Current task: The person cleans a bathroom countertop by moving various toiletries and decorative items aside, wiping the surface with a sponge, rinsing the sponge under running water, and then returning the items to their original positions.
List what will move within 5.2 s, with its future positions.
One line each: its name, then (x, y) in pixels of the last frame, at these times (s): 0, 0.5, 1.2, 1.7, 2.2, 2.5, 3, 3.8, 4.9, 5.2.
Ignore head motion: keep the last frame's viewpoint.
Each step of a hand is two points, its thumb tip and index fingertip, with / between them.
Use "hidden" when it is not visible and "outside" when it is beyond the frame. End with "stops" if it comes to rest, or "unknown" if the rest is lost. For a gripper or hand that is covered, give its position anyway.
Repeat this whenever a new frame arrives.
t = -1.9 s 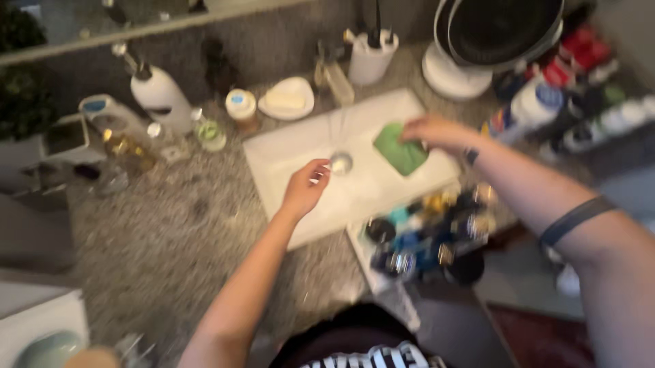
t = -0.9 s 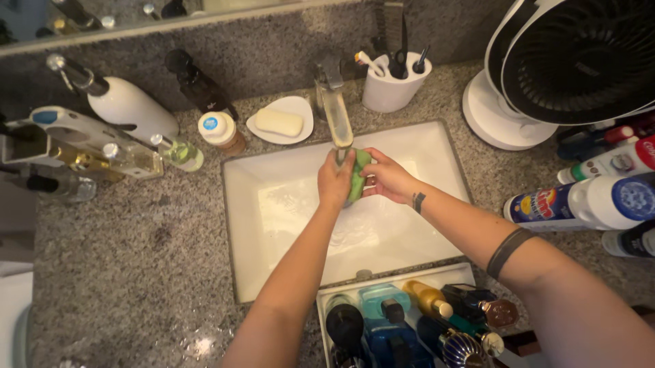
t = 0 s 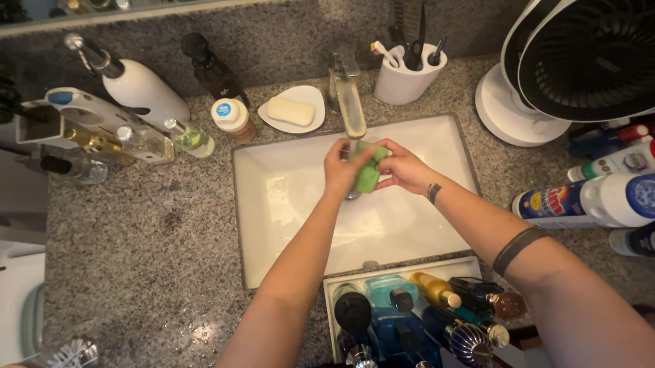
green and blue sponge: (368, 170) (361, 153) (383, 162) (400, 168) (401, 168) (374, 165) (318, 173) (363, 161) (365, 163) (363, 174)
left hand: (368, 151)/(355, 147) (326, 138)/(339, 137) (342, 138)/(356, 151) (378, 134)/(390, 145) (354, 156)/(366, 148) (346, 163)/(346, 152) (319, 186)/(308, 162) (355, 152)/(355, 150) (342, 145)/(345, 139) (368, 163)/(365, 156)
right hand: (380, 166)/(371, 149) (372, 161)/(369, 141) (388, 164)/(390, 153) (408, 168)/(409, 156) (422, 171)/(409, 161) (394, 162)/(385, 152) (337, 147)/(337, 146) (371, 162)/(373, 154) (373, 162)/(374, 154) (366, 172)/(365, 164)

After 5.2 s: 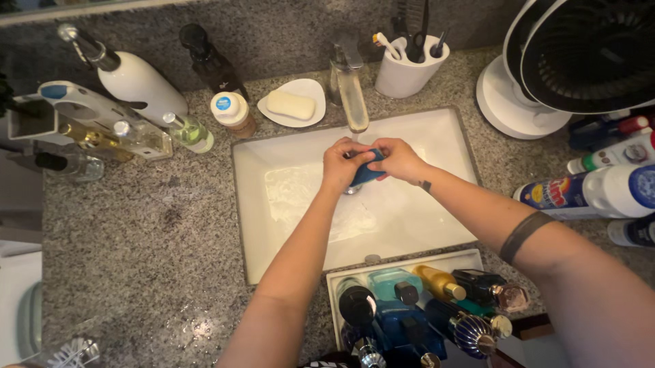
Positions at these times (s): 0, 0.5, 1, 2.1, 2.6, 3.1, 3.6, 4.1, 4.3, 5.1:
green and blue sponge: (366, 168) (364, 164) (377, 158) (364, 152) (354, 169) (395, 185) (452, 209) (527, 308) (514, 312) (385, 298)
white tray of perfume bottles: (416, 307) (416, 307) (416, 307) (416, 307) (416, 307) (416, 307) (416, 307) (412, 312) (410, 303) (337, 312)
left hand: (371, 156)/(368, 150) (335, 140)/(337, 155) (364, 143)/(361, 149) (367, 143)/(355, 142) (347, 179)/(338, 164) (319, 221)/(319, 215) (315, 277)/(313, 271) (330, 315)/(323, 300) (331, 320)/(319, 300) (243, 336)/(231, 299)
right hand: (370, 165)/(369, 158) (374, 159)/(373, 155) (383, 160)/(386, 152) (371, 159)/(371, 144) (339, 150)/(339, 152) (342, 140)/(354, 149) (434, 209)/(427, 194) (497, 287)/(488, 275) (487, 283)/(478, 275) (405, 297)/(401, 272)

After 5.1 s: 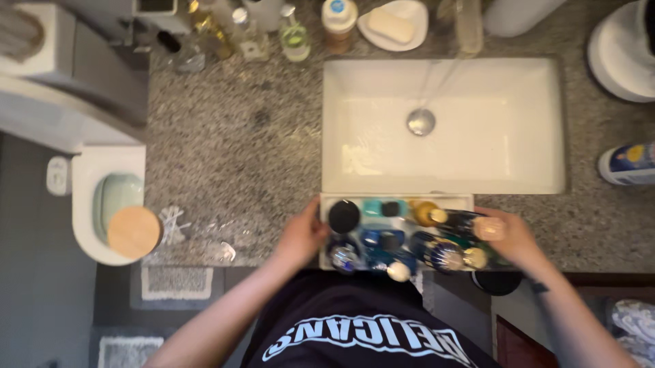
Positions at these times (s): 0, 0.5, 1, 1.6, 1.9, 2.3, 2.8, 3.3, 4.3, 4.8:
green and blue sponge: (462, 224) (385, 198) (356, 152) (300, 62) (287, 51) (287, 49) (307, 64) (340, 122) (220, 198) (237, 197)
white tray of perfume bottles: (401, 235) (300, 200) (279, 160) (238, 113) (230, 108) (233, 106) (234, 104) (226, 107) (234, 114) (234, 114)
cotton swab jar with wooden lid: (148, 229) (148, 229) (148, 229) (148, 229) (148, 229) (148, 229) (148, 229) (148, 229) (139, 211) (41, 270)
left hand: (326, 228)/(319, 195) (229, 183)/(227, 166) (204, 149)/(201, 147) (151, 166)/(163, 147) (158, 165)/(165, 150) (191, 161)/(163, 149) (208, 154)/(163, 148) (201, 153)/(151, 151) (155, 222)/(86, 194) (71, 275)/outside
right hand: (476, 232)/(474, 210) (373, 201)/(369, 186) (346, 150)/(345, 143) (291, 67)/(291, 58) (279, 58)/(279, 47) (276, 54)/(276, 44) (289, 61)/(294, 53) (339, 102)/(329, 102) (228, 208)/(219, 194) (241, 211)/(234, 197)

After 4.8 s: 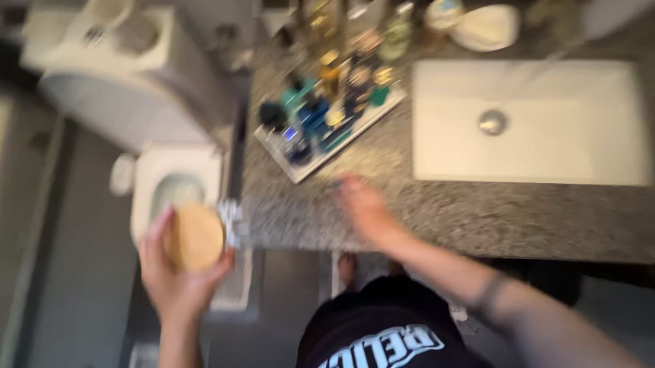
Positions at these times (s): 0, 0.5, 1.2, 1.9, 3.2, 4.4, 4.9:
green and blue sponge: (345, 188) hidden hidden (586, 251) outside outside (644, 110)
cotton swab jar with wooden lid: (202, 233) (302, 214) (336, 221) (329, 202) stops
white cleanser bottle with blue cap: hidden outside outside outside outside (437, 195) (437, 195)
left hand: (232, 240)/(173, 201) (317, 239)/(303, 188) (362, 242)/(347, 200) (558, 211)/(564, 198) outside (593, 192)/(601, 153) (635, 145)/(641, 124)
right hand: (349, 202)/(341, 188) (385, 243)/(368, 224) (549, 194)/(538, 165) (592, 264)/(577, 243) outside outside outside/(646, 95)

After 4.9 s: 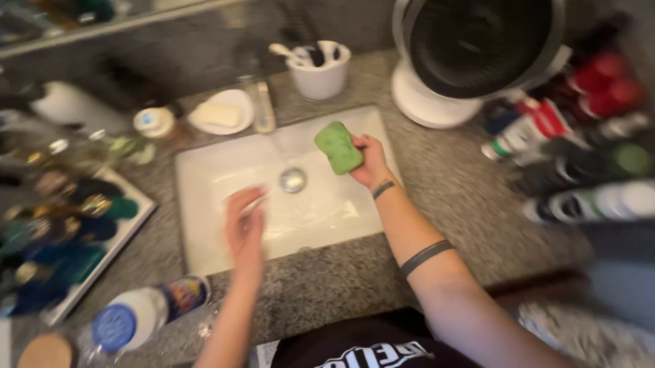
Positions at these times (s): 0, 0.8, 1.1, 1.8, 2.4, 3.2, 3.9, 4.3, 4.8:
green and blue sponge: (339, 147) (257, 178) (264, 166) (241, 156) (249, 150) (346, 198) (380, 219) (569, 265) (587, 223)
white Nivea spray can: (588, 204) (588, 204) (588, 204) (588, 204) (588, 204) (588, 204) (588, 204) (553, 188) (533, 179)
left hand: (261, 223)/(257, 203) (245, 169)/(233, 161) (256, 148)/(255, 145) (209, 214)/(208, 207) (240, 154)/(253, 152) (291, 165)/(292, 164) (368, 164)/(371, 153) (576, 222)/(588, 176) (588, 215)/(576, 174)
right hand: (356, 141)/(338, 132) (241, 171)/(247, 180) (254, 155)/(254, 168) (226, 164)/(239, 162) (240, 153)/(238, 141) (331, 183)/(336, 172) (383, 228)/(383, 202) (560, 268)/(568, 255) (552, 241)/(572, 225)

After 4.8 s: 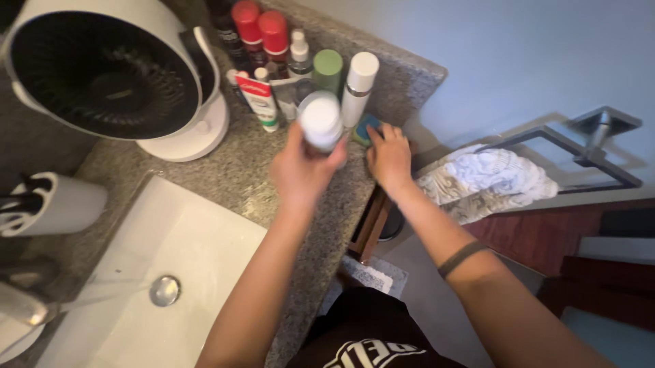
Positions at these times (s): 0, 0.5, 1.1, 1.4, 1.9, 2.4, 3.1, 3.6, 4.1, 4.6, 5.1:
green and blue sponge: (368, 130) (333, 164) (322, 199) (219, 241) (196, 250) (207, 318) (310, 230) (313, 229) (313, 229) (313, 229) (360, 134)
white Nivea spray can: (320, 125) (141, 314) outside outside (109, 353) (139, 222) (187, 180) stops
black spray can: (314, 117) (314, 117) (314, 117) (314, 117) (314, 117) (314, 117) (314, 117) (318, 116) (246, 185) (224, 202) (228, 203)
white spray can with silver band: (357, 90) (357, 90) (357, 90) (357, 90) (357, 90) (357, 90) (357, 90) (363, 98) (296, 156) (245, 186) (245, 186)
left hand: (342, 144)/(309, 123) (156, 322)/(115, 329) outside outside (121, 349)/(85, 365) (160, 227)/(121, 225) (244, 195)/(221, 193) (332, 125)/(299, 117) (263, 190)/(234, 182) (246, 205)/(221, 204) (244, 245)/(227, 245)
right hand: (369, 157)/(367, 136) (332, 174)/(335, 168) (320, 202)/(325, 194) (249, 239)/(243, 232) (222, 247)/(210, 240) (216, 296)/(203, 287) (327, 210)/(322, 193) (342, 119)/(370, 113) (290, 177)/(302, 151) (268, 221)/(282, 174) (362, 151)/(368, 136)

